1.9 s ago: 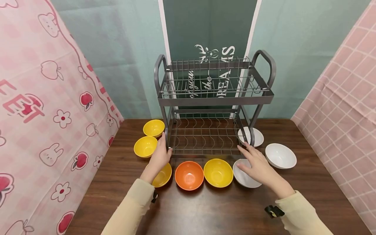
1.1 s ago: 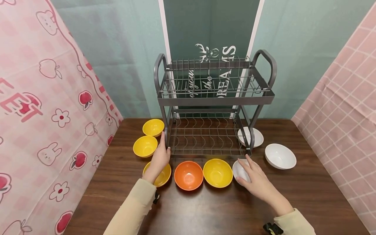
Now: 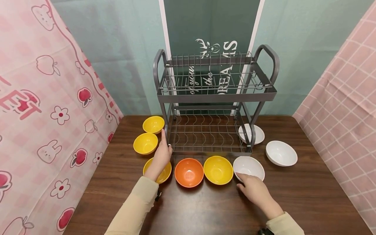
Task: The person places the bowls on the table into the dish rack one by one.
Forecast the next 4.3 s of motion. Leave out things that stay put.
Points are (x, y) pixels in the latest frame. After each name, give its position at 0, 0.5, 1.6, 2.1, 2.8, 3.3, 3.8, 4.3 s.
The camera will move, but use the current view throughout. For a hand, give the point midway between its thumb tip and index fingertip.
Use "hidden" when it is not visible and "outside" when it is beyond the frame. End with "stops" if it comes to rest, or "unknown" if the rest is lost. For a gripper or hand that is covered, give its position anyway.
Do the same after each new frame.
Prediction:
white bowl: (249, 170) (249, 170) (249, 169) (229, 171) (221, 172) (219, 166) stops
left hand: (169, 138) (169, 139) (197, 150) (217, 163) (212, 169) stops
right hand: (243, 181) (247, 186) (244, 184) (227, 189) (221, 191) (225, 177) (232, 174) (229, 176)

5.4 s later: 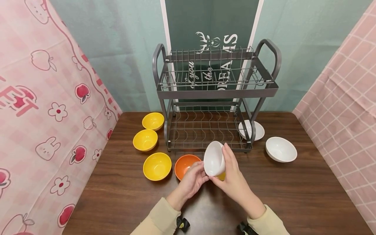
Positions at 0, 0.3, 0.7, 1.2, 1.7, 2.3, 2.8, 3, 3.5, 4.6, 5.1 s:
white bowl: (215, 159) (213, 154) (209, 144) (202, 135) (200, 128) (204, 119) (201, 115) (200, 113) (200, 111) (198, 110) (197, 110)
left hand: (210, 164) (208, 160) (202, 153) (193, 149) (188, 149) stops
right hand: (221, 165) (219, 157) (215, 147) (208, 136) (205, 128) (208, 118) (205, 114) (204, 112) (204, 110) stops

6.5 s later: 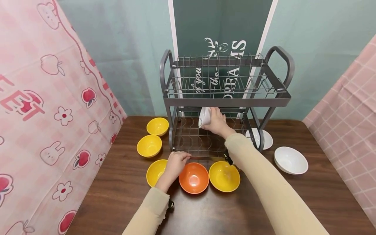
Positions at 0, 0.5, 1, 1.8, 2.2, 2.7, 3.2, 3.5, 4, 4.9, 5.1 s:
left hand: (194, 158) (194, 158) (194, 158) (195, 159) (195, 159) (195, 159) (195, 159) (196, 159) (201, 164) (209, 172) (208, 171)
right hand: (210, 116) (214, 119) (216, 133) (218, 166) (219, 181) (222, 189) (223, 193) (226, 197) (224, 200) (216, 198) (216, 195)

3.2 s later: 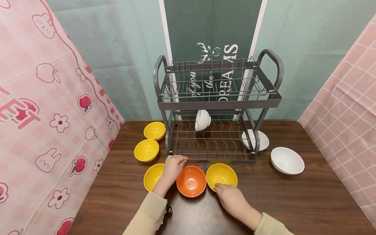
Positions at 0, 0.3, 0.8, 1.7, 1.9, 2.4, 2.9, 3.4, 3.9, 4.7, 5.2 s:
yellow bowl: (222, 178) (223, 180) (222, 182) (215, 180) (214, 178) (209, 168) (212, 169) (213, 166) (209, 157) (218, 136) (221, 125)
left hand: (191, 161) (192, 162) (197, 166) (205, 174) (204, 173) (200, 170) (207, 172) (207, 171) (198, 162) stops
right hand: (220, 195) (222, 198) (220, 202) (212, 199) (211, 197) (217, 178) (221, 178) (220, 173) (215, 162) (222, 138) (225, 125)

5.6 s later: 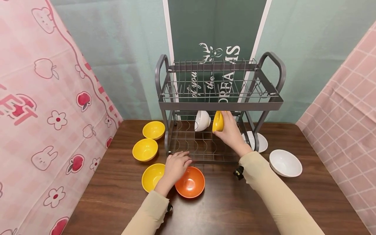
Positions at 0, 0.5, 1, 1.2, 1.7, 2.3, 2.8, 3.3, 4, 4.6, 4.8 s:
yellow bowl: (219, 122) (214, 122) stops
right hand: (221, 120) (218, 121) (214, 121) (213, 120) (211, 119) (212, 120) (211, 120) (211, 120) (214, 119) (213, 123) (210, 128)

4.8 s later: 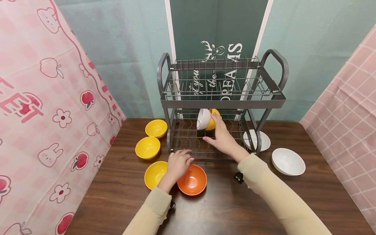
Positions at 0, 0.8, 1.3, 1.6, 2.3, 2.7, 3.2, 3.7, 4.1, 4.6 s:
orange bowl: (192, 180) (192, 180) (192, 180) (192, 180) (192, 180) (192, 180) (191, 179) (194, 178) (199, 182) (207, 177)
left hand: (197, 161) (196, 160) (196, 160) (196, 160) (196, 160) (196, 160) (196, 160) (196, 160) (196, 160) (189, 162)
right hand: (211, 126) (204, 157) (200, 175) (197, 184) (196, 194) (197, 195) (200, 197) (203, 197) (207, 200) (213, 196)

